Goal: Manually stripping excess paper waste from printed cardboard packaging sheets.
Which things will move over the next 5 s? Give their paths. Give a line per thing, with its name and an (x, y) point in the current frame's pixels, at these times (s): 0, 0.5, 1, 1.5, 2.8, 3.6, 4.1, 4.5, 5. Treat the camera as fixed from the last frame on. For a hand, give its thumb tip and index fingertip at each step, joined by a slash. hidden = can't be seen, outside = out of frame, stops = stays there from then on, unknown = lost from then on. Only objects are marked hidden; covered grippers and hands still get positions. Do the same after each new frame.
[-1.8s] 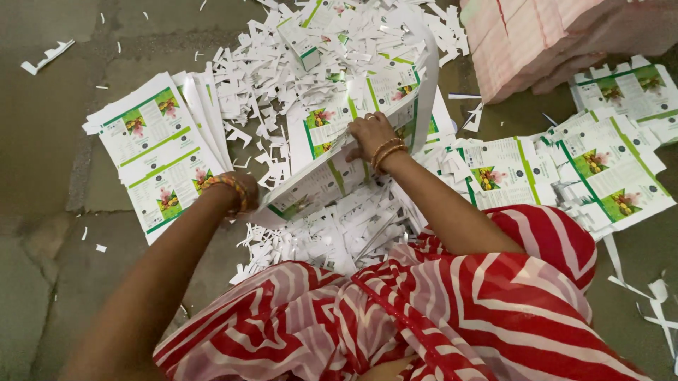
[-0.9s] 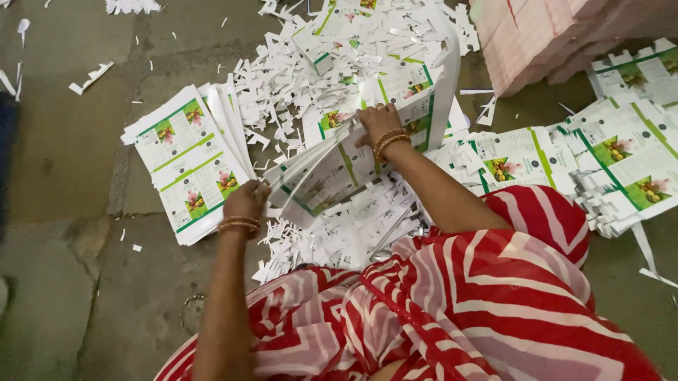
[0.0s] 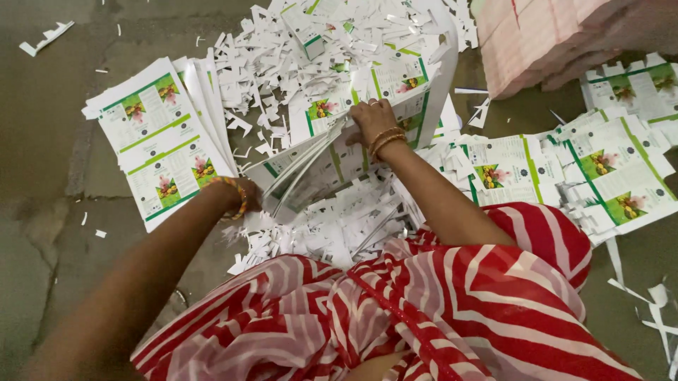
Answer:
stack of green-and-white printed cardboard sheets: (350, 146) (351, 148) (351, 144) (354, 146) (354, 150) (356, 145) (361, 143) (369, 142) (371, 138)
bunch of white paper edge trimmings: (271, 195) (267, 196) (113, 228) hidden hidden hidden hidden hidden hidden
left hand: (258, 210)/(253, 204) (264, 194)/(257, 197) (79, 218)/(109, 216) (276, 189)/(255, 175) (245, 188)/(238, 188) (251, 215)/(222, 191) (291, 168)/(270, 164) (305, 169)/(276, 154) (358, 151)/(336, 112)
right hand: (347, 147)/(353, 122) (349, 144)/(352, 117) (353, 138)/(361, 115) (353, 136)/(363, 114) (348, 148)/(363, 129) (354, 135)/(368, 122) (373, 142)/(373, 117) (375, 127)/(379, 109) (375, 124)/(376, 108)

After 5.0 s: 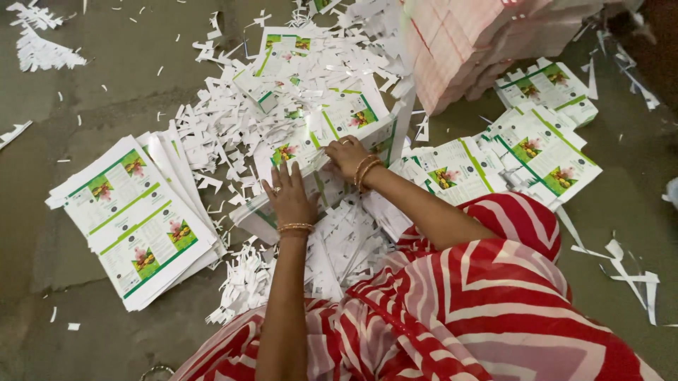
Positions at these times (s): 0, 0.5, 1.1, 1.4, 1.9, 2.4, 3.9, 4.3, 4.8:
stack of green-and-white printed cardboard sheets: (328, 178) (328, 181) (277, 206) (290, 195) (287, 209) (284, 211) (283, 213) stops
left hand: (319, 192)/(290, 161) (321, 182)/(309, 180) (258, 218)/(248, 217) (287, 203)/(254, 200) (261, 199)/(257, 200) (267, 203)/(257, 209) (264, 200)/(258, 217) (266, 207)/(254, 213) (270, 209)/(251, 212)
right hand: (329, 164)/(327, 151) (326, 169)/(330, 161) (274, 207)/(260, 188) (300, 174)/(298, 162) (296, 193)/(302, 176) (294, 198)/(289, 182) (294, 193)/(290, 185) (294, 202)/(293, 186) (297, 209)/(291, 188)

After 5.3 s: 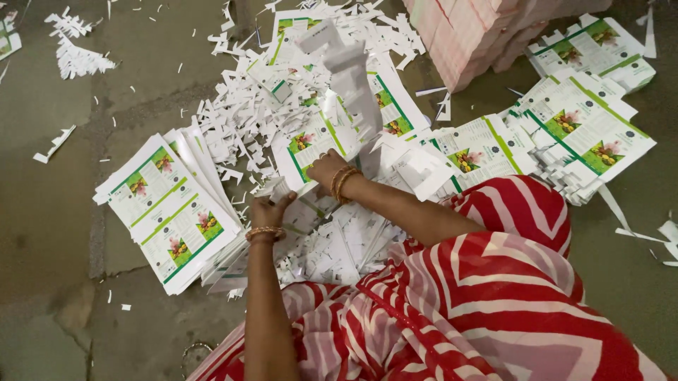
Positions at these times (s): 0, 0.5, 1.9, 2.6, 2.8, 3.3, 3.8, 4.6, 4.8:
stack of green-and-white printed cardboard sheets: (303, 203) (305, 202) (314, 203) (325, 196) (326, 197) (319, 197) stops
left hand: (294, 196)/(282, 199) (290, 198)/(286, 208) outside/(572, 339) (304, 196)/(301, 190) (301, 197)/(300, 193) (304, 198)/(298, 202) (291, 201)/(281, 204) (290, 201)/(288, 199) (287, 210)/(288, 206)
right hand: (321, 199)/(317, 178) (322, 199)/(322, 182) (327, 195)/(327, 180) stops

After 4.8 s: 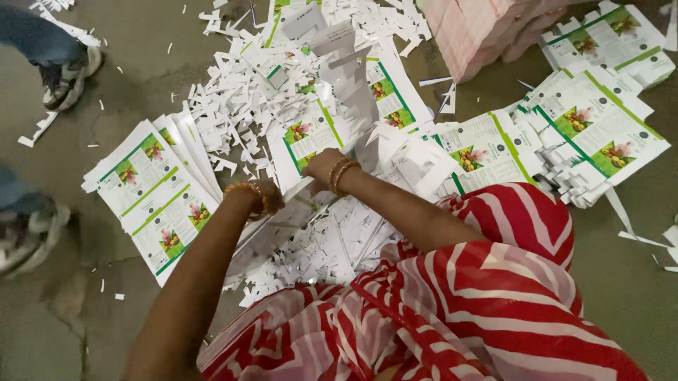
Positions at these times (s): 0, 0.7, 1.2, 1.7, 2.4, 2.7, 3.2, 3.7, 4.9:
left hand: (270, 213)/(272, 208) (277, 197)/(274, 205) (266, 192)/(265, 194) (272, 209)/(268, 202) (294, 213)/(291, 219) (303, 218)/(302, 220) (273, 221)/(283, 226) (317, 223)/(302, 226) (239, 195)/(212, 195)
right hand: (313, 196)/(310, 178) (313, 192)/(314, 175) (314, 192)/(315, 176) (317, 194)/(317, 178) (318, 191)/(318, 173) (321, 185)/(318, 170) (318, 181)/(312, 165) (321, 187)/(318, 168) (330, 184)/(331, 166)

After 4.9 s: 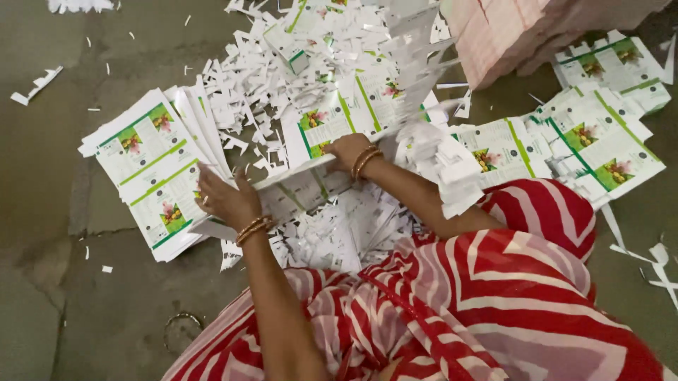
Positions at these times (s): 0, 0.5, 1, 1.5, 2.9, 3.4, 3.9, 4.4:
stack of green-and-white printed cardboard sheets: (302, 186) (323, 182) (327, 174) (327, 167) (317, 191) (308, 203) (304, 204) (296, 199)
left hand: (237, 178)/(210, 175) (321, 183)/(289, 162) (317, 169)/(295, 170) (316, 167)/(296, 168) (356, 169)/(338, 158) (369, 154)/(356, 151) (370, 157)/(352, 149) (372, 155)/(357, 141)
right hand: (328, 179)/(331, 162) (340, 174)/(339, 148) (367, 131)/(387, 137) (374, 104)/(403, 96) (387, 120)/(400, 121) (375, 136)/(388, 130) (375, 122)/(389, 122) (377, 121)/(391, 122)

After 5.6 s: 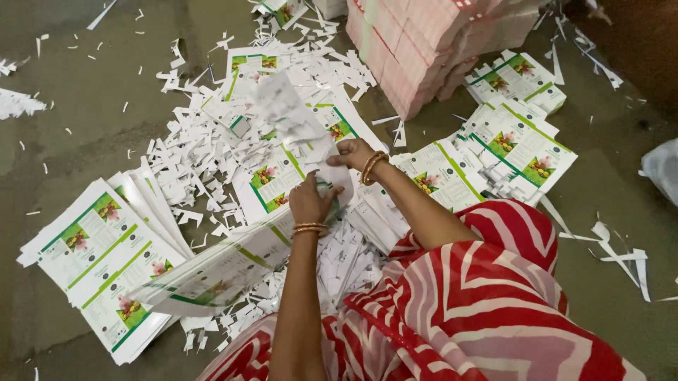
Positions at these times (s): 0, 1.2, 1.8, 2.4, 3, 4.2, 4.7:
stack of green-and-white printed cardboard sheets: (263, 243) (260, 249) (240, 276) (219, 300) stops
left hand: (339, 185)/(315, 181) (263, 249)/(249, 238) (263, 257)/(244, 247) (278, 229)/(262, 224) (282, 228)/(264, 223) (279, 224)/(264, 218) (278, 223)/(262, 219)
right hand: (328, 162)/(343, 159) (301, 172)/(299, 165) (269, 198)/(265, 190) (271, 205)/(265, 195) (271, 198)/(271, 193) (301, 209)/(301, 193) (267, 199)/(269, 190)

